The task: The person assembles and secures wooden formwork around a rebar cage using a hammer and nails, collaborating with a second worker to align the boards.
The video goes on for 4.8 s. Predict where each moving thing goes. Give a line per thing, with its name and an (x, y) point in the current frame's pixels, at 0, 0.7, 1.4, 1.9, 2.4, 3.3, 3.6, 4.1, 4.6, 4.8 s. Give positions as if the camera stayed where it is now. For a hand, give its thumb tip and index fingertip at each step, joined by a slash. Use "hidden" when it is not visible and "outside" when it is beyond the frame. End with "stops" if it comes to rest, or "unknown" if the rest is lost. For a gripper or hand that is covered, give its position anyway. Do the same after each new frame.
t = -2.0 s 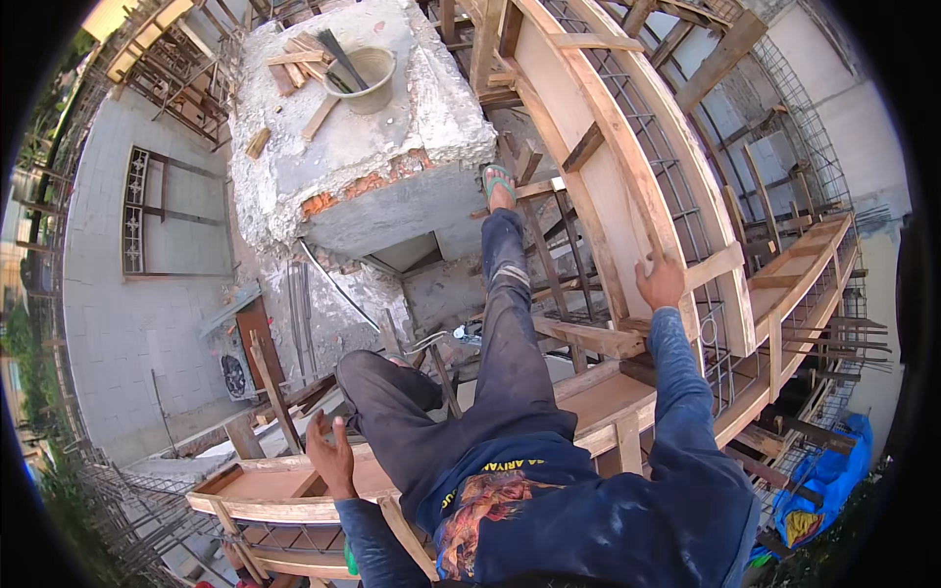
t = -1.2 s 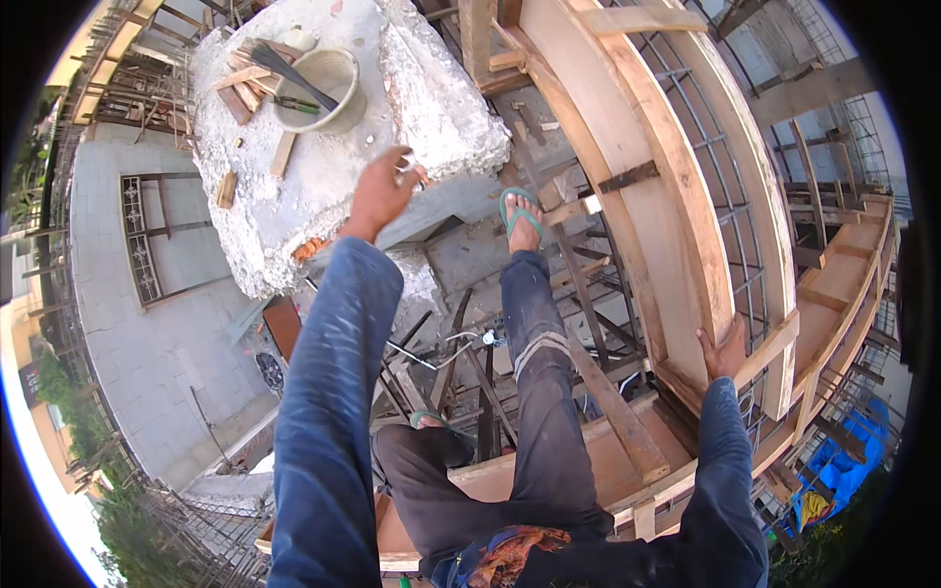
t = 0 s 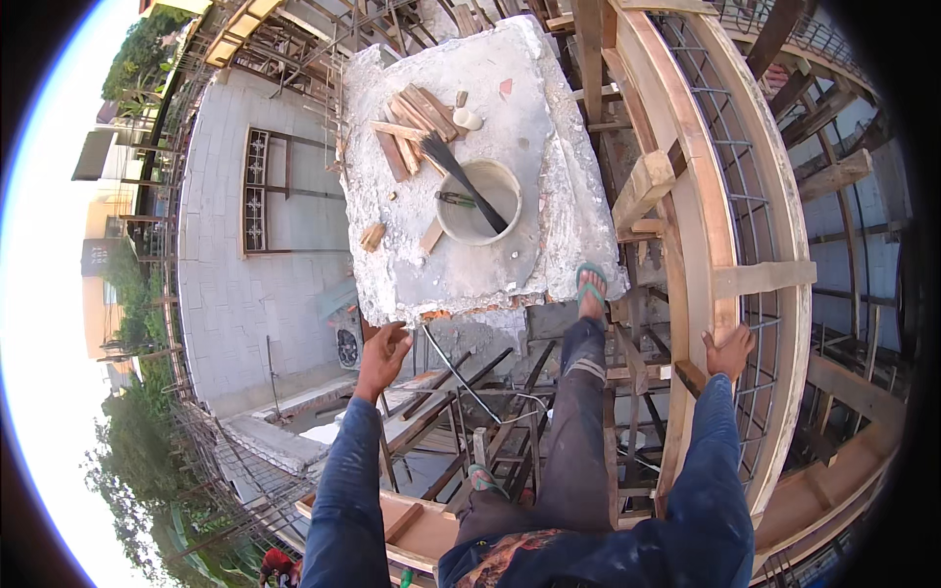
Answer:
bundle of dark tie wires: (465, 182) (475, 181) (446, 164) (333, 156) (306, 199) (407, 116) (387, 128) (381, 134) (410, 138) (400, 139)
beige plastic bucket: (479, 201) (496, 214) (488, 190) (484, 201) stops
left hand: (412, 339)/(404, 325) (476, 178)/(464, 185) (446, 163)/(438, 170) (289, 153)/(293, 170) (286, 250)/(310, 255) (413, 115)/(424, 116) (401, 116)/(414, 114) (372, 130)/(394, 132) (404, 119)/(421, 124) (395, 123)/(415, 129)
right hand: (711, 336)/(746, 323) (730, 375)/(768, 361) (721, 399)/(742, 397) (458, 111)/(466, 97) (328, 110)/(346, 112) (413, 97)/(421, 101) (405, 93)/(412, 104) (387, 93)/(398, 101) (427, 108)/(427, 112) (408, 105)/(406, 105)

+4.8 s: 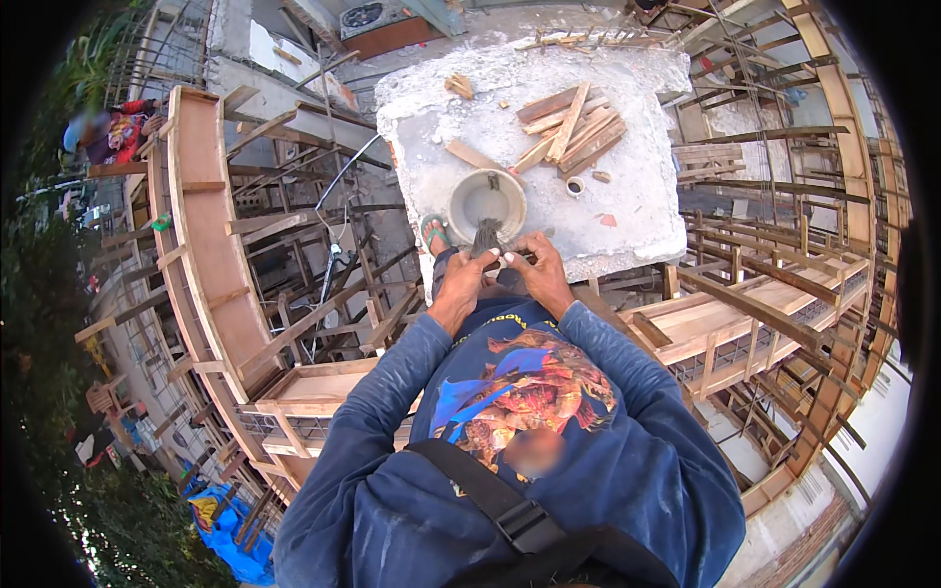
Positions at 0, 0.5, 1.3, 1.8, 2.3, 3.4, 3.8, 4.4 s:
bundle of dark tie wires: (485, 243) (484, 239) (470, 231) (491, 232) (490, 243) stops
thin strand of tie wire: hidden hidden hidden hidden hidden (552, 252) (485, 305) (489, 245)
left hand: (495, 247)/(493, 253) (488, 241)/(488, 246) (473, 243)/(474, 242) (500, 255)/(502, 252) (502, 255)/(504, 253) (500, 312)/(495, 306) (450, 346)/(439, 351) (383, 394)/(376, 393)
right hand: (510, 255)/(513, 250) (510, 247)/(514, 241) (475, 241)/(484, 242) (502, 266)/(507, 265) (585, 306)/(582, 310) (516, 297)/(513, 292) (520, 286)/(521, 278) (516, 202)/(527, 191)

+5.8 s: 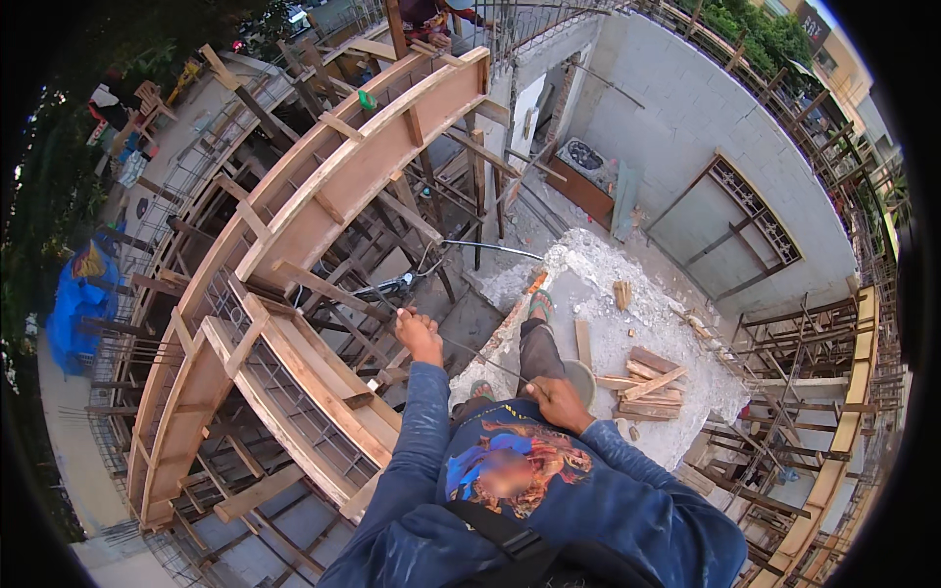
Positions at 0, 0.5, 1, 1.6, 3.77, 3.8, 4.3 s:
thin strand of tie wire: (478, 354) (516, 239) (557, 102) (535, 45) hidden hidden hidden
left hand: (398, 308)/(413, 310) (424, 243)/(439, 236) (475, 362)/(476, 369) (556, 451)/(559, 450) (576, 438)/(573, 443) (575, 439)/(571, 445) (544, 438)/(508, 458)
right hand: (532, 387)/(532, 390) (568, 256)/(560, 252) (577, 101)/(571, 98) (541, 57)/(537, 52) (516, 133)/(518, 134) (516, 133)/(518, 134) (561, 388)/(563, 398)

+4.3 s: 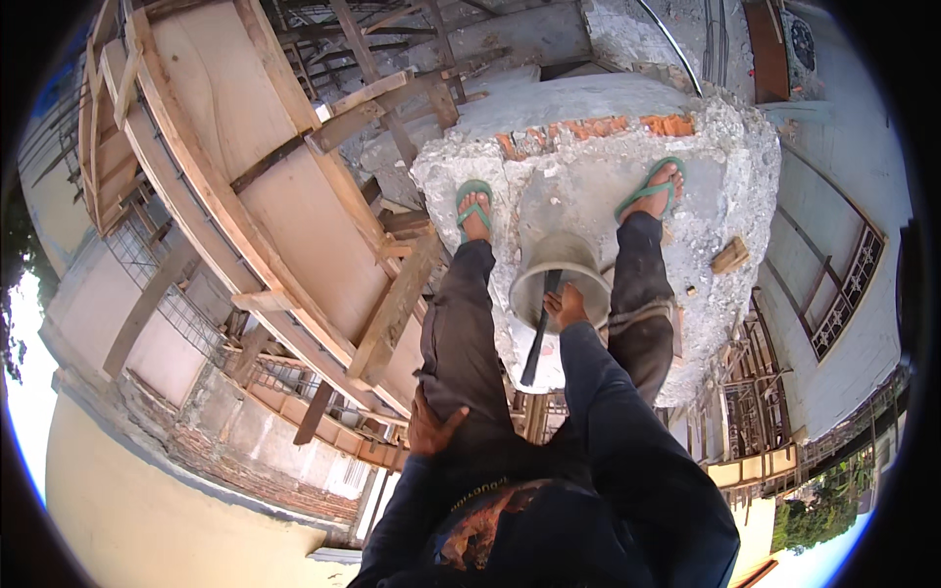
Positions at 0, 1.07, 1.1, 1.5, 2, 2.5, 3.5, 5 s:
green-handled pliers: hidden (565, 319) (574, 326) (765, 425) (841, 402) (861, 342) (853, 284) (808, 253)
left hand: (468, 413)/(419, 384) (511, 379)/(503, 330) (528, 379)/(539, 327) (787, 416)/(774, 400) (789, 399)/(781, 343) (526, 354)/(502, 333) (525, 423)/(520, 408) (502, 399)/(506, 383)
right hand: (570, 281)/(562, 287) (555, 327)/(546, 334) (564, 337)/(554, 345) (793, 416)/(773, 358) (810, 429)/(784, 433) (858, 356)/(840, 343) (845, 296)/(824, 296) (808, 262)/(795, 270)

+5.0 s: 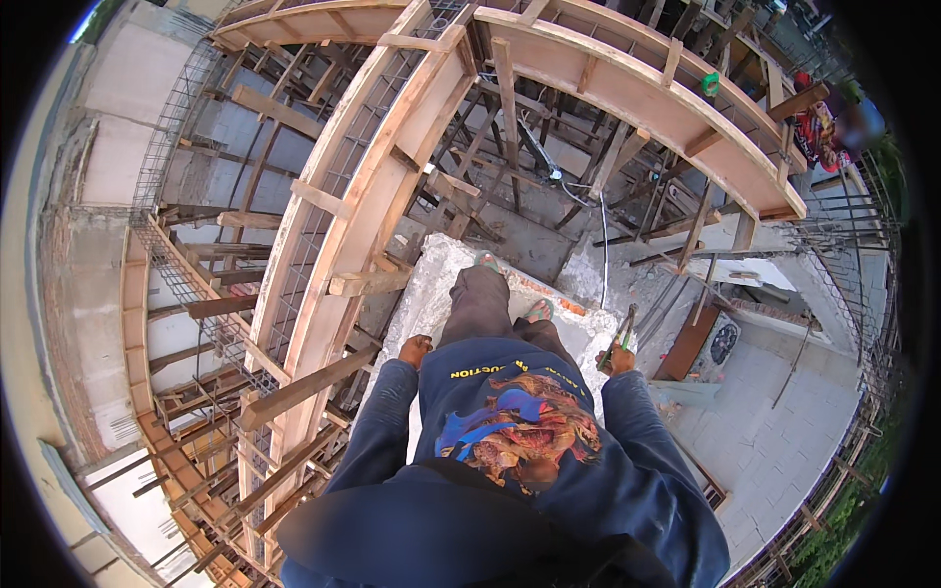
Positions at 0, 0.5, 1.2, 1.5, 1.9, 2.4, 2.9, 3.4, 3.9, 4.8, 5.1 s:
green-handled pliers: (619, 338) (602, 315) (537, 275) (540, 281) (549, 189) (553, 93) (539, 36) (529, 37) (523, 51) (513, 46) (509, 43)
left hand: (429, 339)/(432, 337) (399, 296)/(402, 296) (260, 129)/(257, 120) (253, 111)/(249, 105) (237, 88)/(232, 94) (238, 94)/(244, 95) (232, 97)/(232, 109) (391, 23)/(395, 19) (476, 31)/(482, 12) (468, 9)/(481, 6) outside
right hand: (618, 339)/(610, 347) (594, 317)/(590, 325) (535, 271)/(528, 280) (532, 280)/(527, 292) (536, 240)/(529, 247) (544, 98)/(548, 115) (526, 39)/(543, 52) (521, 42)/(530, 50) (513, 56)/(521, 59) (506, 52)/(515, 56) (502, 51)/(512, 54)

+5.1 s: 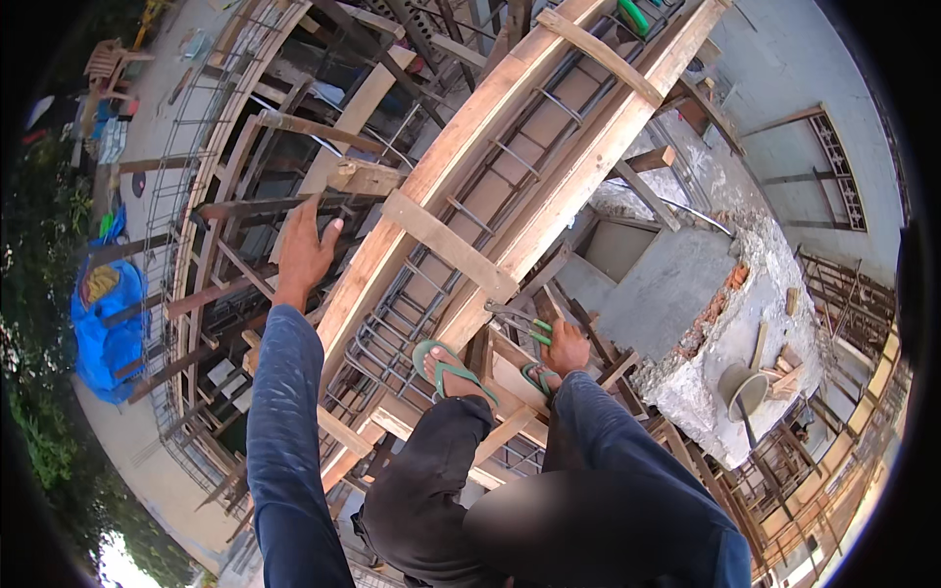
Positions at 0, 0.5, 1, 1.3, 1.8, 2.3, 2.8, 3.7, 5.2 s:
green-handled pliers: (523, 323) (522, 331) (526, 326) (528, 315) (589, 287) (624, 207) (644, 163) (688, 49) (683, 56)
left hand: (337, 221)/(317, 193) (371, 154)/(351, 164) (372, 165)/(364, 164) (372, 170)/(365, 157) (376, 164)/(374, 154) (367, 170)/(350, 143) (368, 192)/(356, 176) (377, 145)/(365, 147) outside
right hand: (546, 342)/(558, 330) (542, 349)/(556, 340) (547, 350)/(560, 337) (546, 341)/(558, 329) (589, 303)/(603, 308) (615, 221)/(620, 239) (635, 161)/(631, 191) (676, 51)/(690, 68) (673, 61)/(693, 70)

